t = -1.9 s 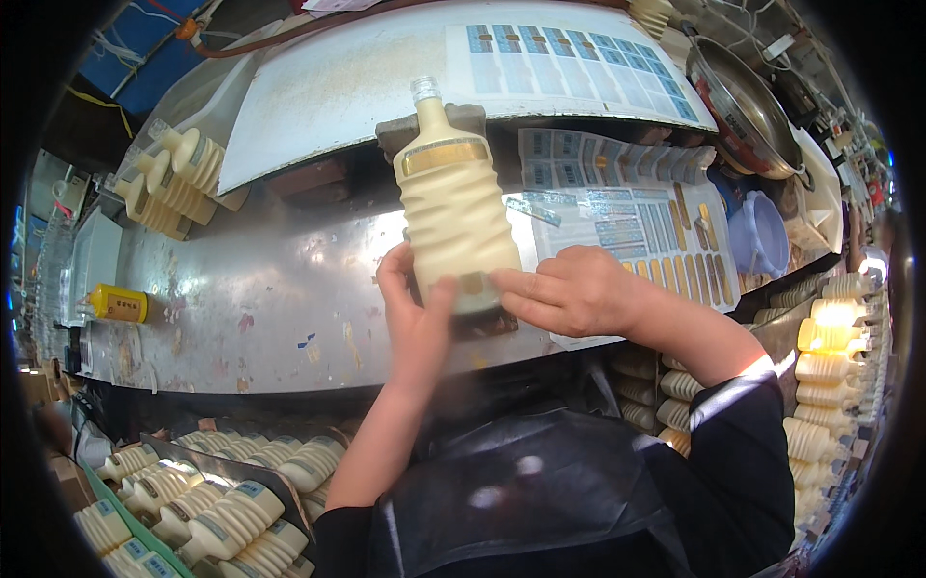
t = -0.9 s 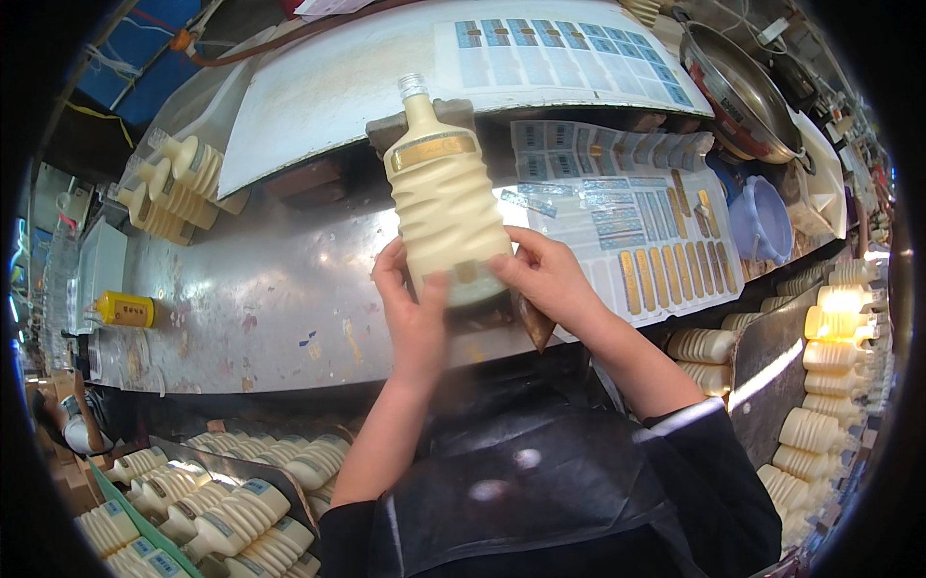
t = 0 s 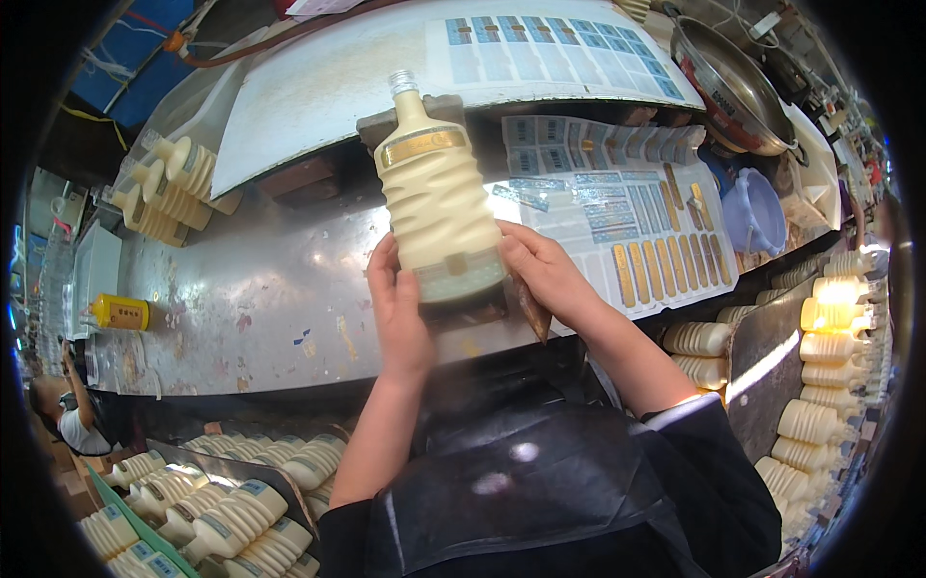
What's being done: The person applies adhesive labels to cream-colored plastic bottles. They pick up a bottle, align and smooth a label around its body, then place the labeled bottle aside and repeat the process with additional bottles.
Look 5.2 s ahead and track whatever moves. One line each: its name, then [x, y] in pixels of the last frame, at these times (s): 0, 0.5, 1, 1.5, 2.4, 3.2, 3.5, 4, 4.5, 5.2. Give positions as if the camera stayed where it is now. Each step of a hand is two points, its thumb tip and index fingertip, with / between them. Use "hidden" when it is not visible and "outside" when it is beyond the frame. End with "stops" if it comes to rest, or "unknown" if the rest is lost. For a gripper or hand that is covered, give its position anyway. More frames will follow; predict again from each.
brown scraper card: [534, 311] [522, 320] [524, 320] [464, 264] [475, 264] [524, 264] [480, 280] [486, 281] [441, 282] [480, 256]
left hand: [406, 269]/[392, 234] [420, 273]/[390, 234] [417, 271]/[390, 234] [426, 264]/[391, 234] [463, 286]/[409, 242] [459, 298]/[403, 247] [433, 266]/[399, 242] [421, 265]/[400, 239] [411, 271]/[397, 242] [450, 286]/[399, 241]
right hand: [495, 243]/[483, 224] [489, 249]/[482, 230] [489, 249]/[484, 225] [478, 273]/[484, 238] [490, 314]/[468, 298] [518, 253]/[538, 238] [491, 277]/[502, 252] [502, 273]/[509, 250] [459, 288]/[463, 262] [485, 263]/[489, 237]

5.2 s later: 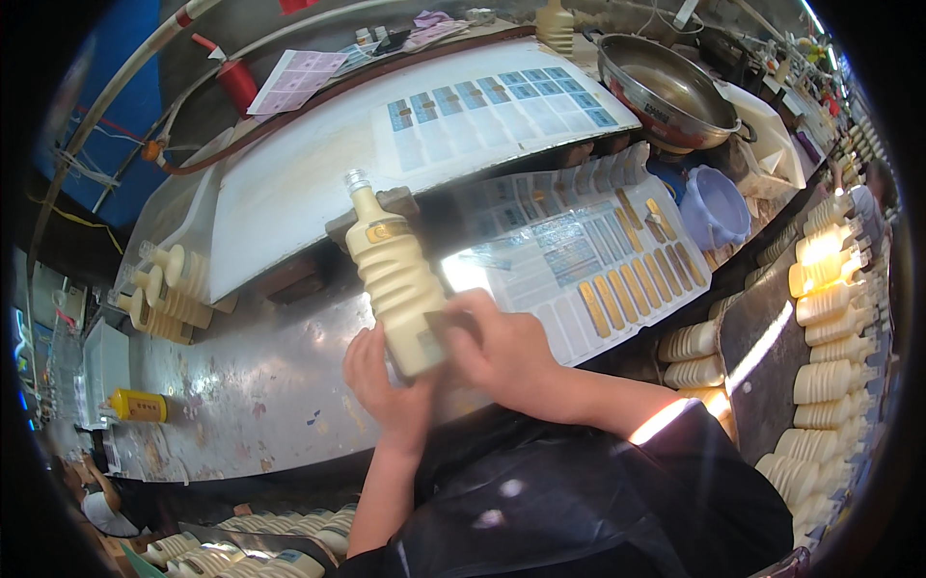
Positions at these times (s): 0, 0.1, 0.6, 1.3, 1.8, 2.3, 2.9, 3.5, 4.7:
brown scraper card: [449, 328] [430, 339] [414, 357] [534, 321] [544, 371] [598, 403] [575, 390] [600, 401] [461, 271]
narrow blue strip label: [483, 260] [483, 260] [483, 260] [489, 262] [507, 321] [512, 321] [531, 333] [535, 367] [398, 250]
left hand: [433, 355]/[380, 324] [430, 354]/[380, 325] [430, 351]/[377, 323] [435, 362]/[441, 327] [440, 354]/[451, 325] [427, 354]/[400, 320] [538, 391]/[540, 368] [535, 390]/[538, 385] [345, 270]/[347, 257]
right hand: [454, 333]/[453, 310] [442, 343]/[441, 318] [432, 359]/[431, 330] [524, 287]/[521, 267] [533, 339]/[517, 312] [593, 363]/[583, 331] [557, 356]/[537, 327] [577, 362]/[565, 355] [421, 223]/[426, 226]

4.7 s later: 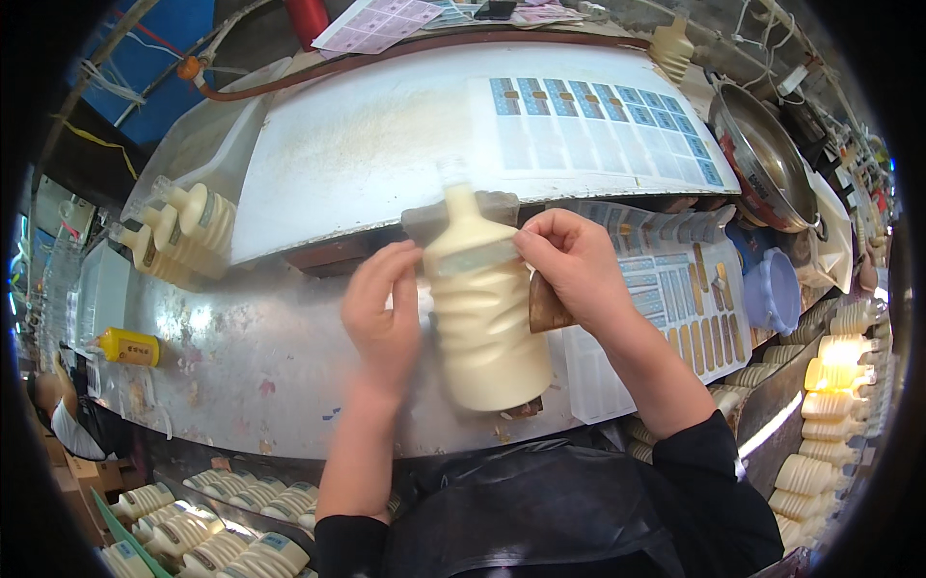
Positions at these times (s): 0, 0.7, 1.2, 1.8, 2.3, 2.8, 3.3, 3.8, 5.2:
brown scraper card: [547, 305] [541, 309] [537, 311] [531, 313] [530, 318] [550, 307] [548, 313] [545, 325] [557, 302]
narrow blue strip label: [476, 257] [477, 262] [476, 263] [470, 267] [468, 270] [466, 271] [457, 272] [443, 279] [478, 262]
left hand: [411, 269]/[417, 255] [421, 259]/[426, 244] [423, 261]/[426, 247] [432, 267]/[425, 244] [430, 266]/[423, 246] [423, 268]/[419, 247] [406, 267]/[410, 248] [395, 269]/[406, 247] [419, 272]/[421, 243]
right hand: [516, 237]/[518, 242] [517, 241]/[519, 246] [513, 244]/[516, 248] [505, 249]/[512, 252] [506, 252]/[513, 251] [509, 243]/[494, 235] [511, 247]/[488, 233] [513, 259]/[486, 236] [526, 237]/[503, 227]

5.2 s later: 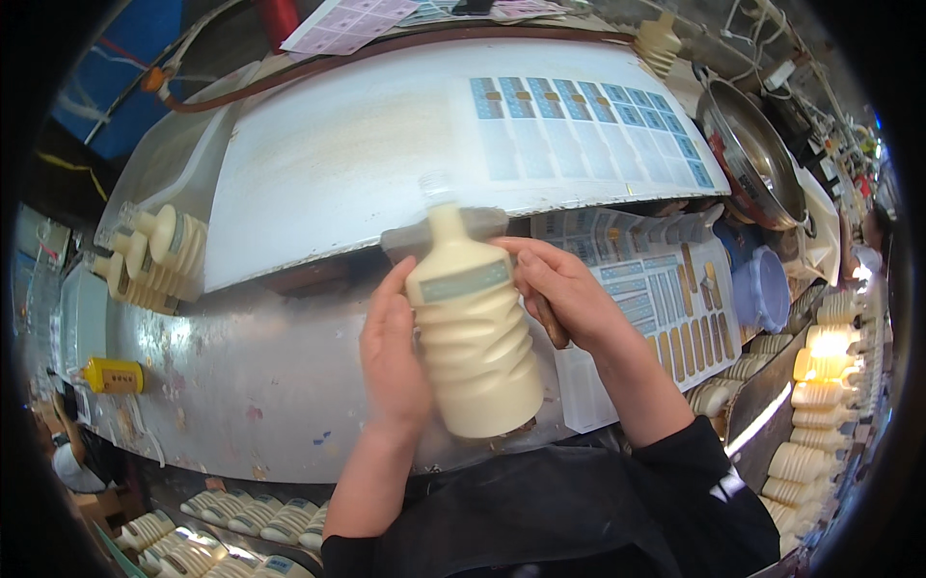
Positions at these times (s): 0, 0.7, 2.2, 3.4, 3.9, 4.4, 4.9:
brown scraper card: [550, 321] [535, 335] [468, 219] [502, 219] [508, 224] [444, 212] [468, 216]
narrow blue strip label: [464, 280] [453, 290] [451, 285] [466, 284] [463, 283] [445, 286] [447, 283]
left hand: [403, 296]/[404, 262] [409, 289]/[401, 267] [484, 332]/[427, 275] [423, 281]/[430, 266] [469, 356]/[413, 286] [496, 347]/[407, 287] [495, 354]/[424, 278]
right hand: [516, 255]/[490, 242] [488, 267]/[474, 255] [478, 223]/[473, 180] [506, 218]/[510, 180] [512, 222]/[517, 184] [458, 220]/[457, 182] [476, 224]/[476, 185]

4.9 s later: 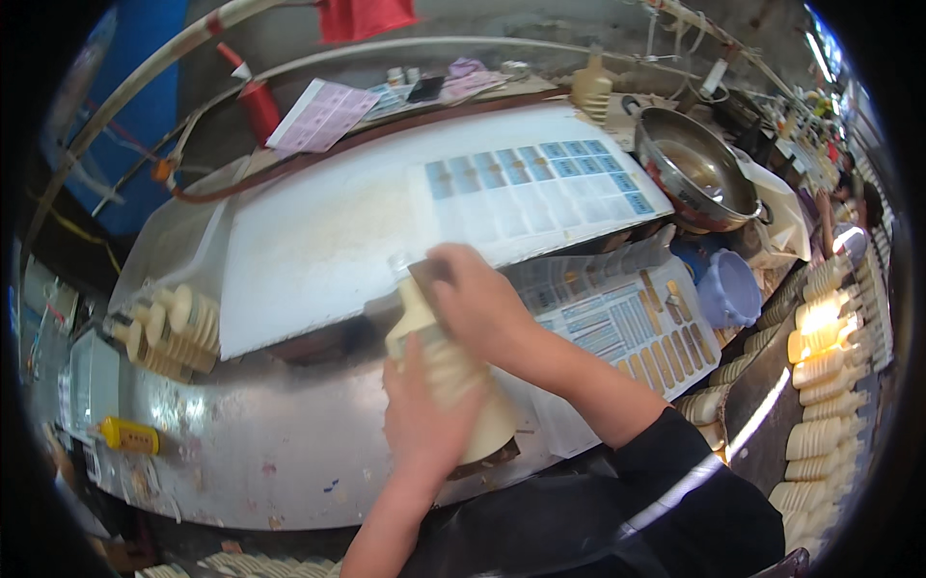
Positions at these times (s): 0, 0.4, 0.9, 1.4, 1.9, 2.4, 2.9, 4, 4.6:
brown scraper card: [430, 282] [458, 280] [552, 225] [628, 268] [575, 381] [548, 420] [521, 455] [527, 466] [538, 457]
blue rectangular label: [639, 204] [639, 204] [639, 204] [626, 209] [522, 339] [477, 431] stops
left hand: [469, 393]/[402, 336] [455, 396]/[380, 339] [449, 403]/[378, 350] [441, 407]/[371, 361] [454, 443]/[409, 405] [452, 423]/[408, 395] [451, 425]/[403, 397] [450, 427]/[403, 399] [442, 433]/[400, 398]
right hand: [437, 287]/[434, 256] [465, 295]/[462, 256] [562, 183]/[562, 190] [634, 236]/[628, 225] [562, 335]/[551, 329] [518, 449]/[519, 448] [477, 416]/[494, 368] [482, 430]/[486, 389] [490, 419]/[480, 381]

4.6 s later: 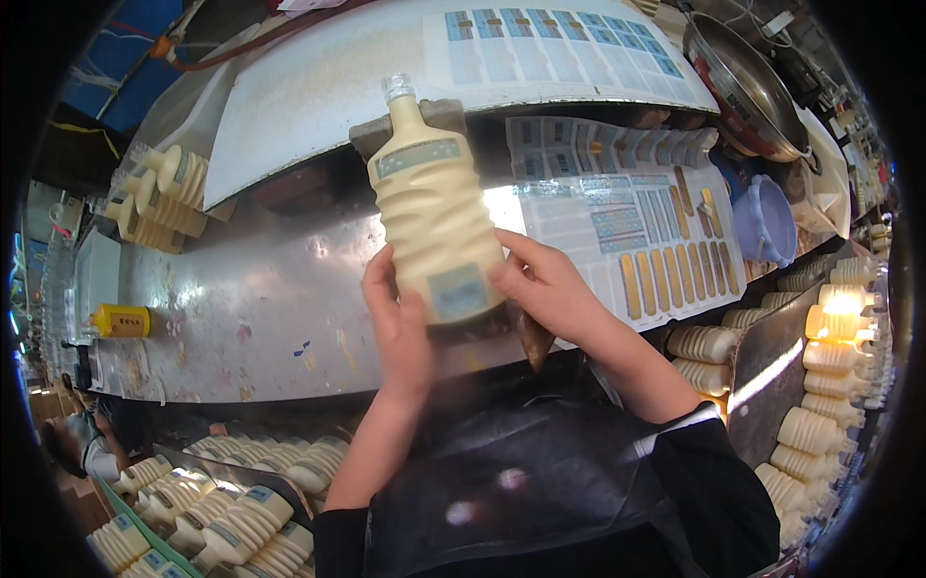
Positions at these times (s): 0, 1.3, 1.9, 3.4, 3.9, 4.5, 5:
brown scraper card: [534, 338] [518, 345] [500, 249] hidden [491, 272] [514, 232] [514, 248]
left hand: [424, 289]/[385, 246] [446, 286]/[390, 248] [470, 299]/[389, 242] [389, 274]/[396, 250] [441, 271]/[393, 242] [431, 274]/[390, 242] [395, 273]/[396, 249]
right hand: [483, 279]/[479, 235] [470, 287]/[482, 248] [502, 250]/[495, 224] [444, 353]/[438, 336] [495, 272]/[512, 246] [516, 240]/[516, 215] [451, 360]/[443, 347]

